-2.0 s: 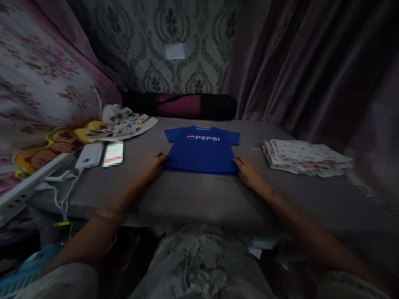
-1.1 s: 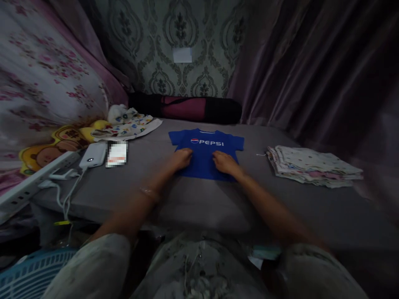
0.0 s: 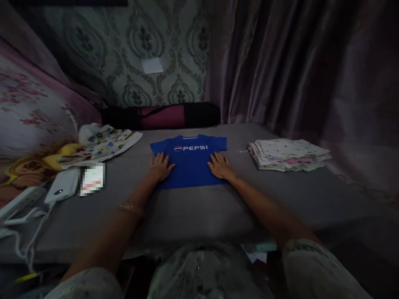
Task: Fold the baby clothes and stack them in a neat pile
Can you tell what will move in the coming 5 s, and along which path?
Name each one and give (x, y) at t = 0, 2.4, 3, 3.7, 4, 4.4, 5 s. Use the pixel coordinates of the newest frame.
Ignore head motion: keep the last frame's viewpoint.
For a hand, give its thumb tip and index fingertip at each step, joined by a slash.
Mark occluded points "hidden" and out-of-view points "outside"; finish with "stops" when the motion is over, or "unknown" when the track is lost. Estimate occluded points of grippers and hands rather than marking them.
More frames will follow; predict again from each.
right hand: (208, 162)/(211, 155) (220, 164)/(220, 163) (210, 176)/(204, 168) (210, 153)/(209, 149) (204, 144)/(206, 141) (201, 138)/(205, 135) (198, 140)/(203, 137)

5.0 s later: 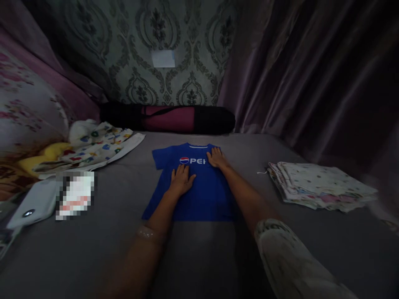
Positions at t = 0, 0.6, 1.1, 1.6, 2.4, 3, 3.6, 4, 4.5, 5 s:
left hand: (195, 174)/(190, 167) (195, 175)/(189, 166) (194, 175)/(188, 167) (194, 175)/(188, 168) (195, 175)/(188, 167) (192, 172)/(183, 166) (191, 172)/(181, 166) (190, 172)/(181, 166) (191, 172)/(182, 166) (187, 180)/(180, 170)
right hand: (208, 152)/(213, 149) (204, 153)/(207, 151) (208, 154)/(206, 154) (212, 154)/(210, 154) (217, 150)/(216, 150) (206, 151)/(211, 146) (206, 156)/(211, 150) (208, 155)/(211, 150) (209, 165)/(214, 158) (213, 174)/(217, 165)

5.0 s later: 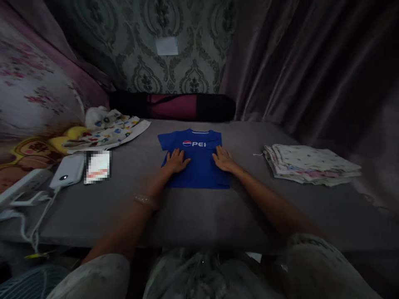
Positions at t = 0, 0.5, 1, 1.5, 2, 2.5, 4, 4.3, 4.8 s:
left hand: (190, 159)/(183, 152) (188, 163)/(182, 155) (189, 164)/(182, 156) (186, 163)/(181, 156) (186, 163)/(180, 156) (185, 164)/(180, 157) (168, 161)/(165, 165) (168, 162)/(165, 166) (172, 164)/(170, 164)
right hand: (213, 154)/(217, 147) (211, 160)/(216, 153) (205, 170)/(210, 161) (210, 137)/(214, 133) (207, 135)/(211, 132) (184, 135)/(187, 130) (159, 141)/(162, 139) (170, 131)/(169, 132) (186, 133)/(184, 128)

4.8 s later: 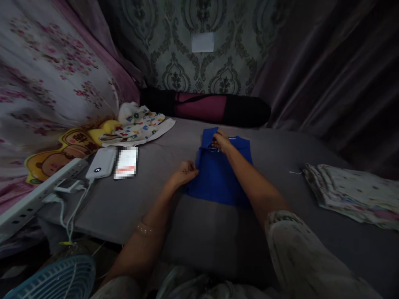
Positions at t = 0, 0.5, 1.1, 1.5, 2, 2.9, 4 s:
left hand: (198, 172)/(196, 172) (211, 170)/(206, 176) (207, 175)/(209, 167) (215, 179)/(209, 167) (217, 178)/(210, 166) (188, 156)/(190, 154) (195, 160)/(198, 158)
right hand: (213, 137)/(211, 132) (220, 142)/(220, 136) (211, 141)/(212, 136) (203, 141)/(206, 135) (204, 140)/(206, 135) (198, 158)/(202, 150) (220, 145)/(216, 146)

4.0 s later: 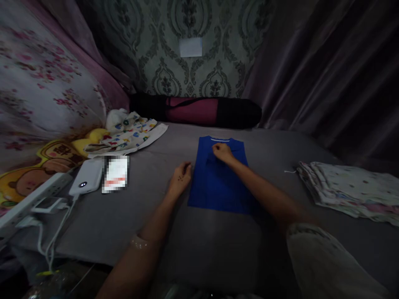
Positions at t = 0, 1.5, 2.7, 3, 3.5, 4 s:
left hand: (189, 165)/(192, 164) (206, 180)/(206, 171) (212, 186)/(205, 174) (215, 186)/(210, 174) (217, 189)/(209, 173) (211, 212)/(210, 199)
right hand: (215, 148)/(210, 150) (201, 140)/(200, 141) (201, 147)/(204, 142) (228, 156)/(232, 148) (230, 167)/(234, 158) (231, 204)/(230, 186)

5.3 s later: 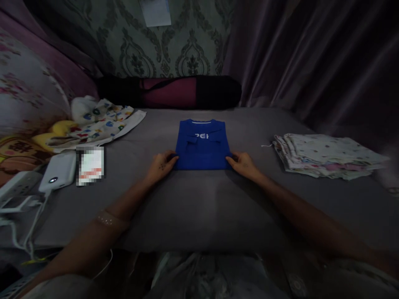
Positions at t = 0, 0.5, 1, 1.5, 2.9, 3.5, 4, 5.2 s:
blue Pepsi baby T-shirt: (202, 145) (202, 145) (202, 144) (202, 144) (204, 130) stops
left hand: (178, 156)/(179, 155) (180, 157)/(178, 151) (194, 173)/(198, 161) (187, 167)/(189, 162) (184, 121)/(185, 120) (184, 122)/(183, 124) (184, 121)/(183, 123) (200, 128)/(197, 122)
right hand: (226, 157)/(227, 160) (226, 158)/(225, 152) (207, 174)/(199, 163) (222, 168)/(219, 157) (221, 120)/(222, 121) (222, 121)/(224, 124) (223, 119)/(224, 124) (202, 128)/(201, 122)

